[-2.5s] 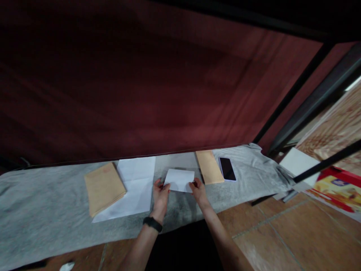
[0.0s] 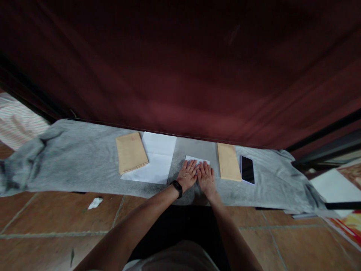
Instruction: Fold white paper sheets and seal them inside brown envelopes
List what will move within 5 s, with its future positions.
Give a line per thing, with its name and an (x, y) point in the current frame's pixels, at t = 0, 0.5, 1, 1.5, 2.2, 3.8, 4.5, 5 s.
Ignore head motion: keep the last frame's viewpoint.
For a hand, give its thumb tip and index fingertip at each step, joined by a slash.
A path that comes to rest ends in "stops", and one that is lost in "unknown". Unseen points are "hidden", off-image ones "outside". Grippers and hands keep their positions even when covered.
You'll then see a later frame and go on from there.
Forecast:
brown envelope: (131, 152) (131, 152) (131, 152) (131, 152) (131, 152) (140, 148) (166, 153) (166, 153)
left hand: (198, 176)/(199, 167) (198, 176)/(199, 167) (193, 172)/(190, 162) (193, 167)/(190, 157) (191, 167)/(190, 158) (140, 160)/(134, 165) (132, 159)/(119, 157) (120, 156)/(118, 155)

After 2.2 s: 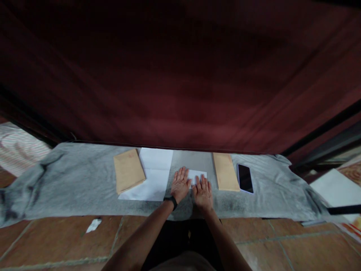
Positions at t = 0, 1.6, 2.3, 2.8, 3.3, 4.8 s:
brown envelope: (129, 170) (137, 166) (164, 168) stops
left hand: (189, 181)/(188, 171) (137, 179)/(131, 184) (130, 177)/(117, 176) (118, 175)/(116, 175) (139, 176)/(134, 169) (193, 196)/(191, 182)
right hand: (194, 187)/(196, 177) (194, 188)/(197, 178) (194, 189)/(196, 178) (194, 189)/(196, 179) (195, 187)/(197, 177) (198, 173)/(199, 165)

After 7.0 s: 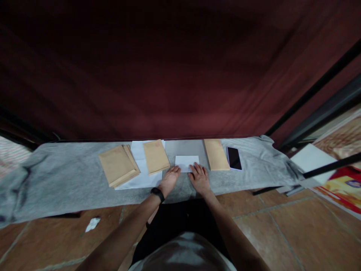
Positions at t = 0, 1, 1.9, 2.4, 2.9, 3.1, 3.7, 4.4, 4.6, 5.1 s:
folded white paper: (187, 163) (188, 163) (189, 162) (185, 174) (183, 172) (183, 172) (178, 173) (170, 174) (169, 173) (170, 171)
left hand: (176, 175)/(181, 171) (180, 160)/(183, 158) (174, 164)/(174, 163) (182, 175)/(180, 171) (187, 180)/(188, 171) (191, 180)/(191, 171) (184, 189)/(184, 176) (186, 195)/(185, 184) (186, 195)/(185, 183) (186, 194)/(187, 180)
right hand: (190, 175)/(190, 166) (193, 172)/(192, 165) (199, 171)/(193, 163) (195, 183)/(188, 177) (193, 185)/(187, 179) (192, 184)/(187, 179) (193, 185)/(189, 179) (185, 182)/(181, 175) (183, 181)/(181, 172) (192, 178)/(192, 168)

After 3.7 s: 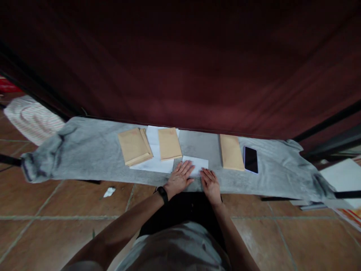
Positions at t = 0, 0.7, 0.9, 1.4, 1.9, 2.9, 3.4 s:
folded white paper: (195, 166) (185, 165) (185, 164) (189, 162) (193, 164) stops
brown envelope: (169, 144) (169, 144) (169, 144) (169, 144) (168, 143) (179, 157) (183, 167)
left hand: (194, 181)/(194, 168) (195, 186)/(195, 175) (195, 186)/(195, 175) (195, 186)/(198, 172) (178, 165)/(180, 158) (190, 181)/(192, 166) (186, 184)/(196, 162)
right hand: (203, 178)/(199, 172) (195, 174)/(192, 166) (193, 172)/(192, 163) (203, 171)/(204, 161) (202, 171)/(205, 161) (191, 171)/(188, 169) (198, 175)/(195, 171)

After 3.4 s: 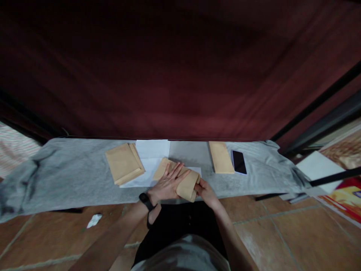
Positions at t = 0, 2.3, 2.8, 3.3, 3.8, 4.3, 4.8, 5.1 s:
folded white paper: (195, 171) (195, 171) (195, 171) (195, 171) (194, 176) (193, 174) (200, 178) (207, 171)
brown envelope: (177, 178) (187, 196) (195, 202) (179, 190) (164, 183) (156, 185) stops
left hand: (182, 195)/(189, 171) (194, 214)/(211, 202) (185, 214)/(204, 201) (176, 198)/(190, 185) (167, 193)/(168, 173) (160, 195)/(158, 174) stops

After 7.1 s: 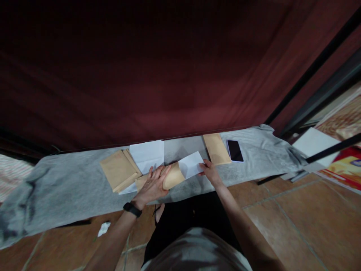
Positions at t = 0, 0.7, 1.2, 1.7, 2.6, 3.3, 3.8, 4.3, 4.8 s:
folded white paper: (191, 165) hidden hidden hidden (198, 177) hidden hidden hidden hidden
brown envelope: (161, 180) (176, 175) (182, 171) (181, 165) stops
left hand: (167, 188)/(170, 167) (180, 185)/(192, 168) (183, 182)/(192, 167) (182, 174)/(180, 174) (183, 175)/(181, 172) (185, 175)/(182, 172) stops
right hand: (200, 165)/(198, 165) (196, 174)/(195, 180) unknown

